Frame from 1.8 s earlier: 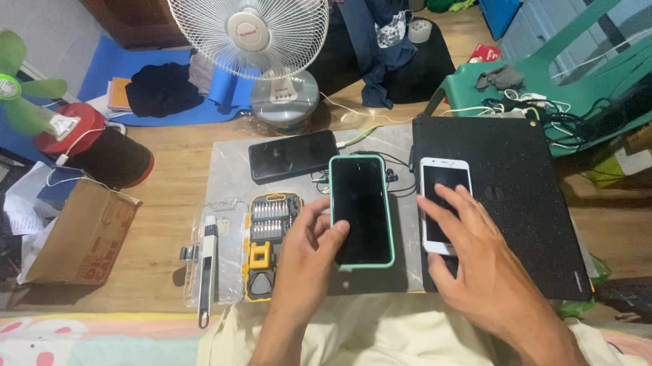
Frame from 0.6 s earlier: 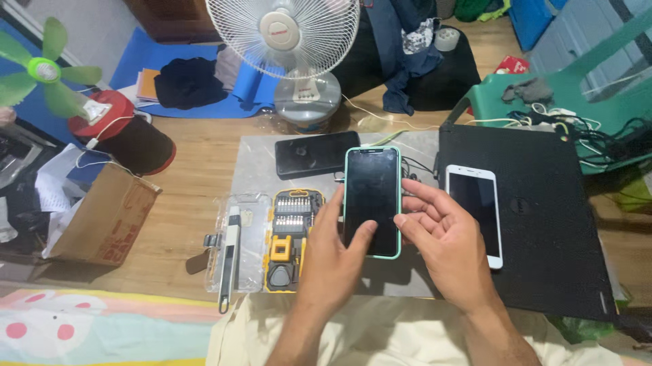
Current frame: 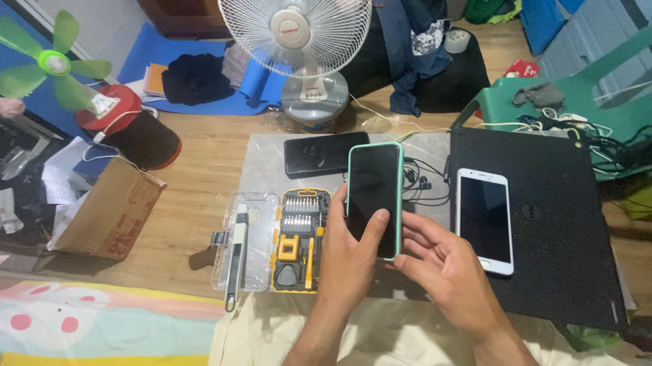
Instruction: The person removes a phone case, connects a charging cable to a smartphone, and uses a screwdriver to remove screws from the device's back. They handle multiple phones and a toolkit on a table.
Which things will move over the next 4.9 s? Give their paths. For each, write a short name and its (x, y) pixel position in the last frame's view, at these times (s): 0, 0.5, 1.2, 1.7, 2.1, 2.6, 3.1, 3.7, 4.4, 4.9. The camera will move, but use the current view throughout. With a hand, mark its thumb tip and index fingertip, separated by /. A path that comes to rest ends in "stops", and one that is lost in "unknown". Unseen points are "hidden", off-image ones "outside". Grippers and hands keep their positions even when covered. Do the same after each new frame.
black smartphone: (374, 200) (374, 201) (371, 204) (373, 207) (383, 221) (402, 232) (405, 232) (404, 231) (394, 226) (386, 203)
mint green phone case: (375, 201) (376, 202) (373, 205) (375, 208) (385, 223) (404, 233) (407, 233) (406, 233) (399, 230) (405, 220)
left hand: (385, 213)/(354, 183) (403, 219)/(347, 183) (403, 219)/(354, 176) (411, 222)/(346, 178) (418, 248)/(347, 187) (420, 279)/(366, 191) (418, 280)/(369, 191) (413, 274)/(370, 190) (422, 252)/(382, 197) (397, 217)/(385, 184)
right hand: (396, 259)/(386, 215) (401, 267)/(392, 223) (400, 269)/(388, 224) (400, 266)/(385, 235) (422, 249)/(406, 213) (440, 206)/(415, 202) (435, 209)/(412, 209) (433, 203)/(411, 203) (423, 222)/(408, 230) (425, 199)/(410, 205)

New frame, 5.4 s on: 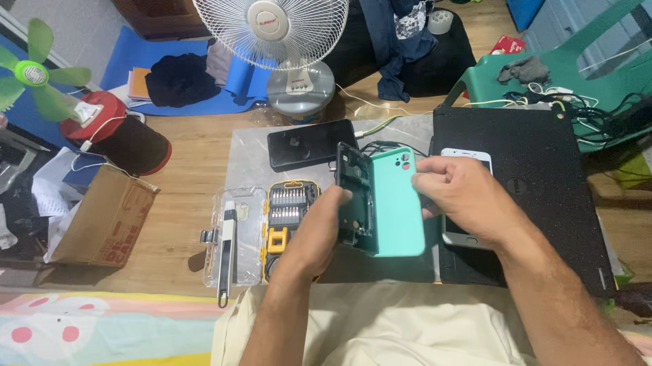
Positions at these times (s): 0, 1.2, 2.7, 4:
black smartphone: (356, 199) (362, 205) (369, 223) (350, 213)
mint green phone case: (395, 202) (402, 158) (394, 163) (454, 172)
left hand: (344, 190)/(362, 196) (370, 229)/(346, 189) (397, 245)/(331, 189) (383, 230)/(313, 173)
right hand: (415, 181)/(401, 181) (416, 137)/(412, 102) (392, 215)/(399, 197) (470, 121)/(466, 118)

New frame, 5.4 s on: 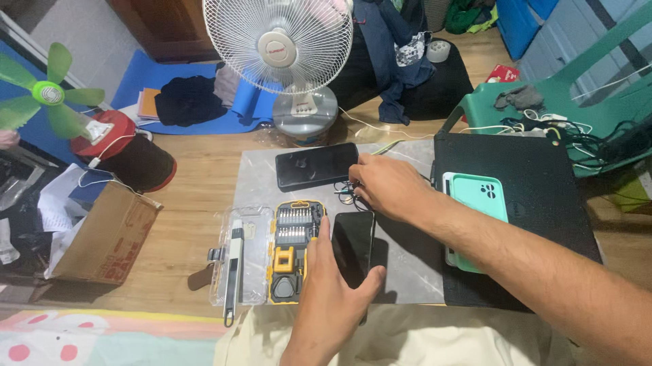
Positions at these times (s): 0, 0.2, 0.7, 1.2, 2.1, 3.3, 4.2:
black smartphone: (352, 254) (348, 251) (340, 246) (340, 242) (324, 234) (331, 236) (335, 232)
black wired earphones: (359, 194) (353, 192) (370, 196) (366, 199) (377, 199) (398, 220) (382, 216)
left hand: (380, 272)/(320, 217) (377, 267)/(314, 212) (367, 263)/(306, 210) (368, 256)/(304, 209) (352, 247)/(290, 204) (359, 247)/(297, 205) (364, 245)/(304, 202)
right hand: (357, 194)/(358, 183) (358, 197)/(360, 189) (384, 200)/(389, 197) (353, 182)/(355, 169) (344, 183)/(344, 170) (381, 211)/(376, 202) (357, 185)/(356, 176)

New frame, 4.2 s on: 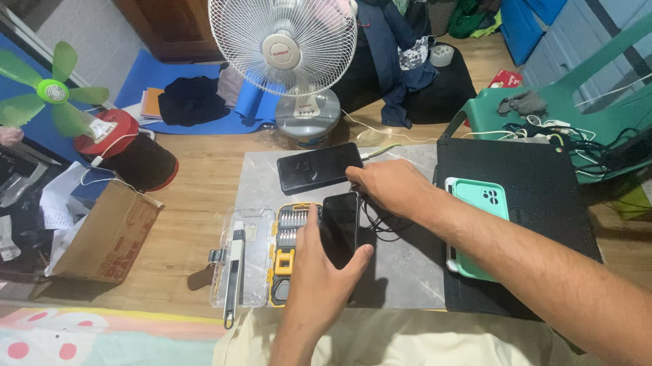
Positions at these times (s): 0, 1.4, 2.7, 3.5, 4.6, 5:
black smartphone: (339, 236) (329, 226) (349, 236) (338, 230) (360, 228) (361, 227)
black wired earphones: (386, 220) (399, 239) (400, 226) (404, 223) (412, 224) (410, 225)
left hand: (368, 249)/(308, 205) (360, 239)/(295, 197) (359, 264)/(332, 204) (346, 254)/(324, 193) (366, 261)/(346, 189) (367, 264)/(348, 188)
right hand: (361, 189)/(360, 179) (352, 198)/(348, 182) (401, 205)/(397, 199) (401, 222)/(412, 197) (408, 218)/(411, 198) (405, 221)/(407, 202)

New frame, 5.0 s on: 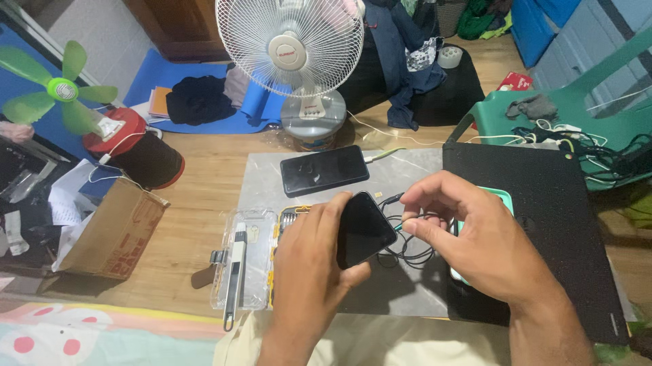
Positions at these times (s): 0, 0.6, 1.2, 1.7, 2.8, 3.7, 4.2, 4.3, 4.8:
black smartphone: (360, 234) (353, 237) (371, 246) (384, 265) (379, 258) (371, 223) (357, 214) (350, 211) (341, 197)
black wired earphones: (407, 235) (403, 197) (403, 197) (403, 197) (403, 197) (405, 236) (397, 234) (393, 233) (410, 218)
left hand: (366, 271)/(347, 194) (372, 256)/(335, 200) (402, 264)/(343, 213) (395, 266)/(359, 218) (364, 249)/(352, 219) (384, 260)/(343, 179) (352, 250)/(336, 176) (345, 244)/(329, 170) (340, 233)/(315, 156)
right hand: (405, 228)/(407, 208) (415, 214)/(424, 182) (402, 229)/(395, 234) (402, 212)/(396, 217) (402, 208)/(390, 209) (404, 197)/(391, 201) (406, 200)/(390, 208) (405, 204)/(393, 209) (358, 259)/(355, 238)

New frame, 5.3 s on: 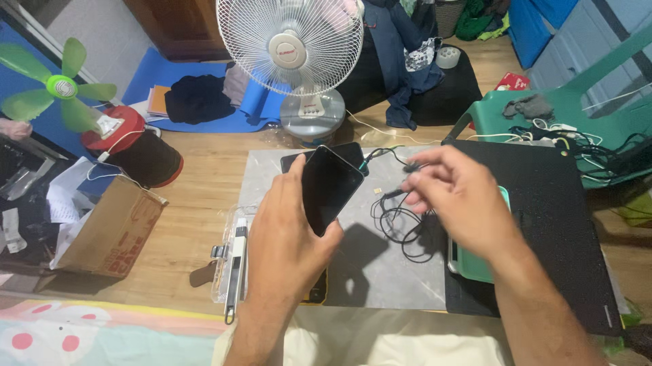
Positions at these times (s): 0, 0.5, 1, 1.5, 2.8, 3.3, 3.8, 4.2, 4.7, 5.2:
black smartphone: (328, 191) (330, 204) (341, 213) (343, 212) (344, 220) (342, 221) (337, 217) (334, 217) (332, 218) (337, 217)
black wired earphones: (403, 216) (401, 212) (402, 218) (402, 218) (403, 226) (402, 229) stops
left hand: (335, 223)/(299, 155) (337, 235)/(301, 170) (349, 242)/(316, 178) (352, 241)/(316, 176) (350, 250)/(316, 184) (351, 251)/(313, 184) (346, 247)/(309, 182) (345, 246)/(306, 182) (343, 250)/(301, 182) (347, 249)/(307, 178)
right hand: (414, 179)/(408, 164) (415, 174)/(421, 163) (413, 196)/(409, 187) (419, 184)/(423, 181) (410, 195)/(395, 189) (386, 184)/(384, 179) (379, 192)/(381, 182) (379, 195)/(380, 185) (356, 196)/(352, 190) (362, 216)/(356, 215)

